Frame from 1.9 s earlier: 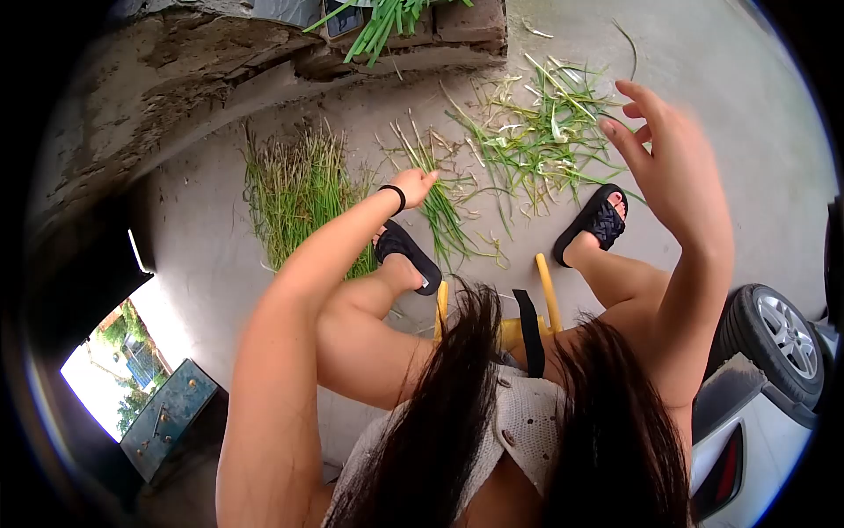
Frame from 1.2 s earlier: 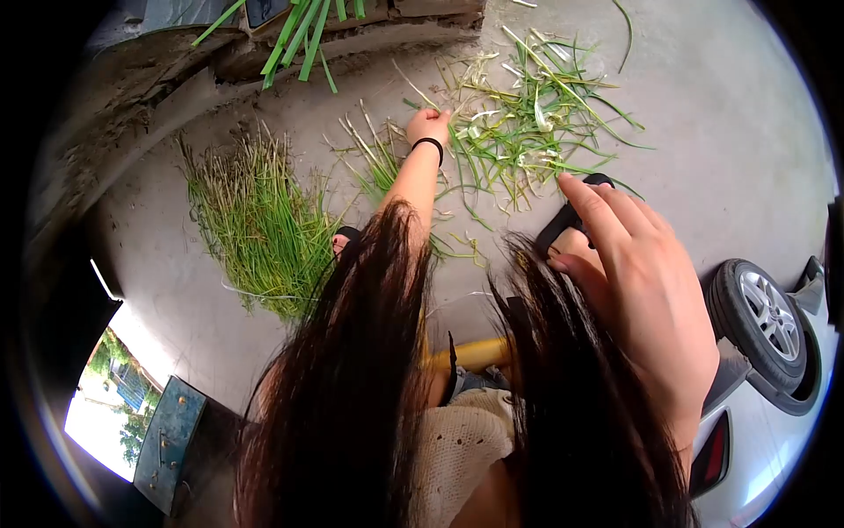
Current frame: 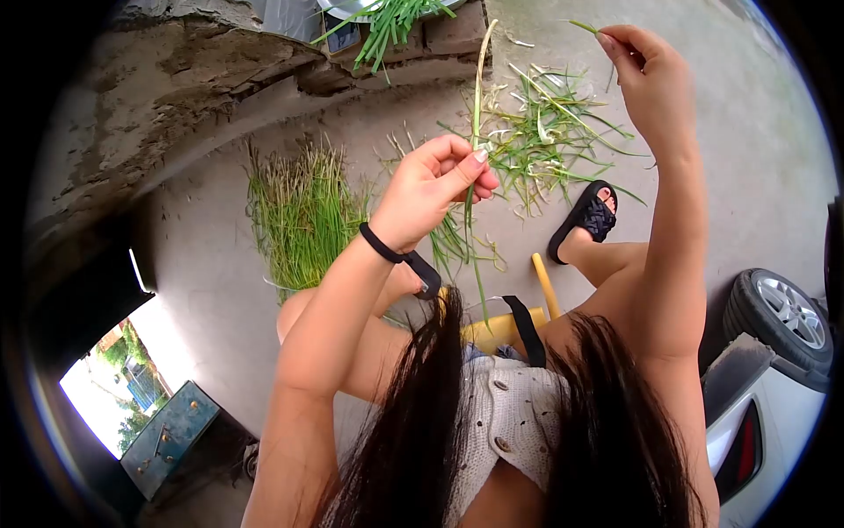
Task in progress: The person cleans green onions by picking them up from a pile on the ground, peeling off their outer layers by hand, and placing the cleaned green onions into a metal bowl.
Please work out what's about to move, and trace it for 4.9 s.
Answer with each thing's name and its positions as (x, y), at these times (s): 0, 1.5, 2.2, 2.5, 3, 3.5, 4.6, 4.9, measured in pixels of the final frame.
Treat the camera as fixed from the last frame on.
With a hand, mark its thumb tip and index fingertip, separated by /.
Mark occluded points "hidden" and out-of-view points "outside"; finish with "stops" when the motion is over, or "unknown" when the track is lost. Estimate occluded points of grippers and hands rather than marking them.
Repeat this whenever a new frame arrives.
green onion: (473, 165) (464, 141) (453, 154) (447, 155) (478, 164) (473, 150) (387, 139) (370, 143)
left hand: (479, 156)/(482, 164) (462, 139)/(483, 148) (442, 130)/(463, 149) (441, 129)/(459, 152) (462, 152)/(476, 187) (459, 155)/(475, 186) (341, 88)/(357, 89) (302, 90)/(314, 89)
right hand: (597, 42)/(599, 40) (479, 122)/(476, 124) (468, 117)/(459, 118) (471, 113)/(467, 112) (558, 39)/(555, 38) (667, 34)/(659, 28) (488, 115)/(502, 111) (431, 172)/(412, 194)

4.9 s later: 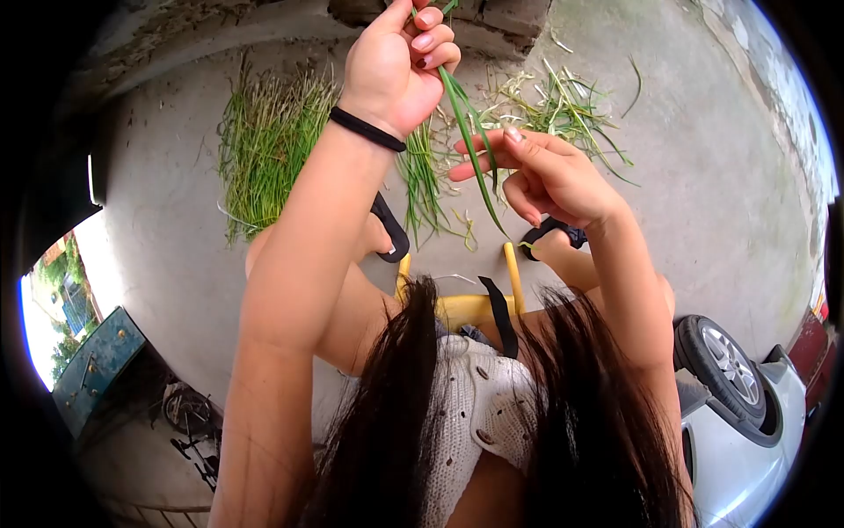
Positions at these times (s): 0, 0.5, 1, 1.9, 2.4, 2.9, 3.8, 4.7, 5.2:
green onion: (446, 77) (383, 46) hidden hidden hidden hidden hidden hidden hidden
green onion: hidden hidden hidden (433, 125) (538, 117) (544, 132) (543, 119) (557, 123) (565, 114)
right hand: (511, 131)/(472, 146) (530, 172)/(514, 144) unknown

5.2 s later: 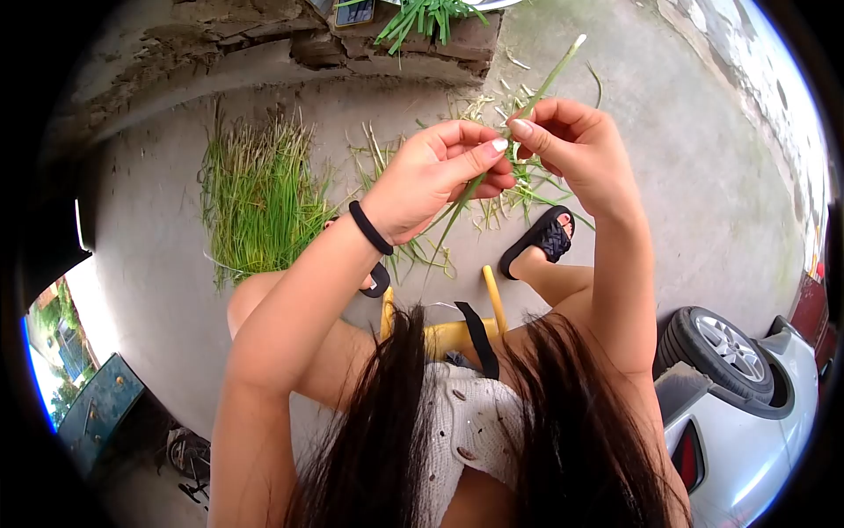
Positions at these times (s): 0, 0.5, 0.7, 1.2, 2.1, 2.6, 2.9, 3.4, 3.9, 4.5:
green onion: (501, 143) (497, 140) (502, 137) (510, 156) (442, 139) (384, 132) (356, 118) (339, 76) outside hidden
yellow stool: (448, 335) (448, 335) (448, 335) (448, 335) (448, 335) (448, 335) (448, 335) (448, 335) (448, 335) (449, 362)
left hand: (493, 147)/(502, 146) (493, 128)/(508, 142) (494, 130)/(509, 146) (495, 155)/(506, 173) (447, 97)/(465, 119) (333, 48)/(356, 52) (298, 41)/(320, 43) (314, 25)/(337, 25) outside (327, 173)/(308, 152)
right hand: (518, 127)/(518, 129) (519, 119)/(518, 117) (538, 103)/(535, 102) (669, 87)/(664, 85) (674, 77)/(657, 77) (440, 179)/(408, 195) (441, 187)/(409, 196) (455, 195)/(440, 185) (459, 240)/(455, 228) (438, 343)/(458, 344)

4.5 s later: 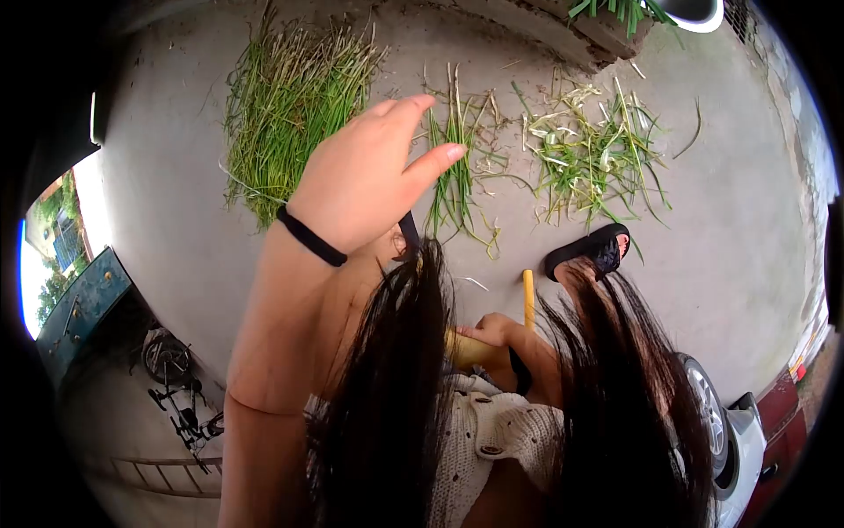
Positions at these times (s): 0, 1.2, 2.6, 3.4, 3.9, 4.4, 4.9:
small bunch of green onions: (455, 145) (441, 152) (658, 334) (619, 329) (629, 320) (635, 333) (623, 336)
yellow stool: (470, 350) hidden (497, 413) stops
left hand: (453, 150)/(419, 102) (407, 308)/(402, 285) (682, 351)/(671, 343) (659, 350)/(655, 337) (664, 346)/(663, 330) (664, 358)/(662, 359) (651, 374)/(646, 371)
right hand: (467, 332)/(484, 334) (431, 148)/(451, 136) (699, 350)/(694, 329) (774, 381)/(770, 373) (694, 340)/(693, 312) (692, 343)/(688, 323) (774, 343)/(770, 326)

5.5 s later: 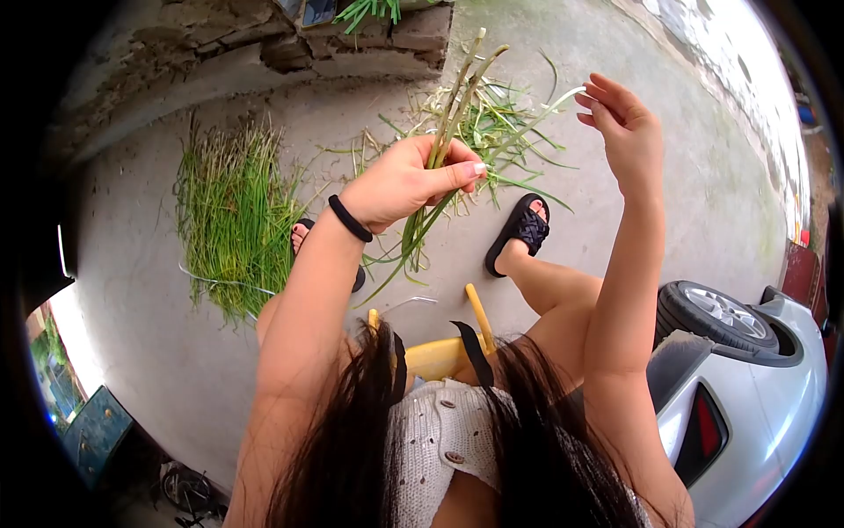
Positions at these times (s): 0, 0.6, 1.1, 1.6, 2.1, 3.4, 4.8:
small bunch of green onions: (435, 165) (390, 135) (356, 140) (350, 135) (340, 130) (415, 147) (446, 164)
left hand: (479, 170)/(480, 174) (429, 108)/(435, 112) (360, 72)/(367, 77) (346, 68)/(352, 69) (324, 68)/(333, 66) (400, 95)/(437, 90) (473, 145)/(469, 139)
right hand: (591, 96)/(592, 87) (644, 85)/(628, 80) (464, 140)/(433, 155) (460, 148)/(442, 154) (467, 150)/(443, 147) (409, 138)/(415, 131) (521, 102)/(523, 105)

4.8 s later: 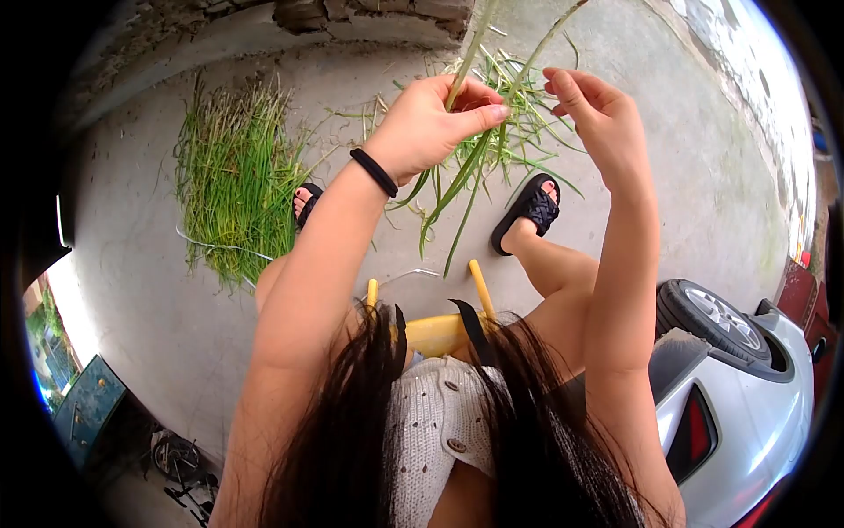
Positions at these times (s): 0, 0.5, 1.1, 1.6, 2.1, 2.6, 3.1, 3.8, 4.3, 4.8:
left hand: (507, 112)/(501, 106) (507, 114)/(506, 113) (513, 122)/(522, 131) (514, 105)/(512, 118) (506, 100)/(504, 116) (515, 110)/(517, 116) (507, 106)/(518, 127) (507, 112)/(512, 137) (510, 113)/(511, 124) (518, 114)/(513, 115)
right hand: (559, 75)/(557, 79) (518, 95)/(513, 99) (522, 90)/(519, 105) (532, 85)/(530, 93) (686, 76)/(672, 83) (546, 68)/(538, 74) (538, 73)/(526, 69) (621, 54)/(609, 54) (634, 72)/(628, 67) (559, 64)/(550, 69)

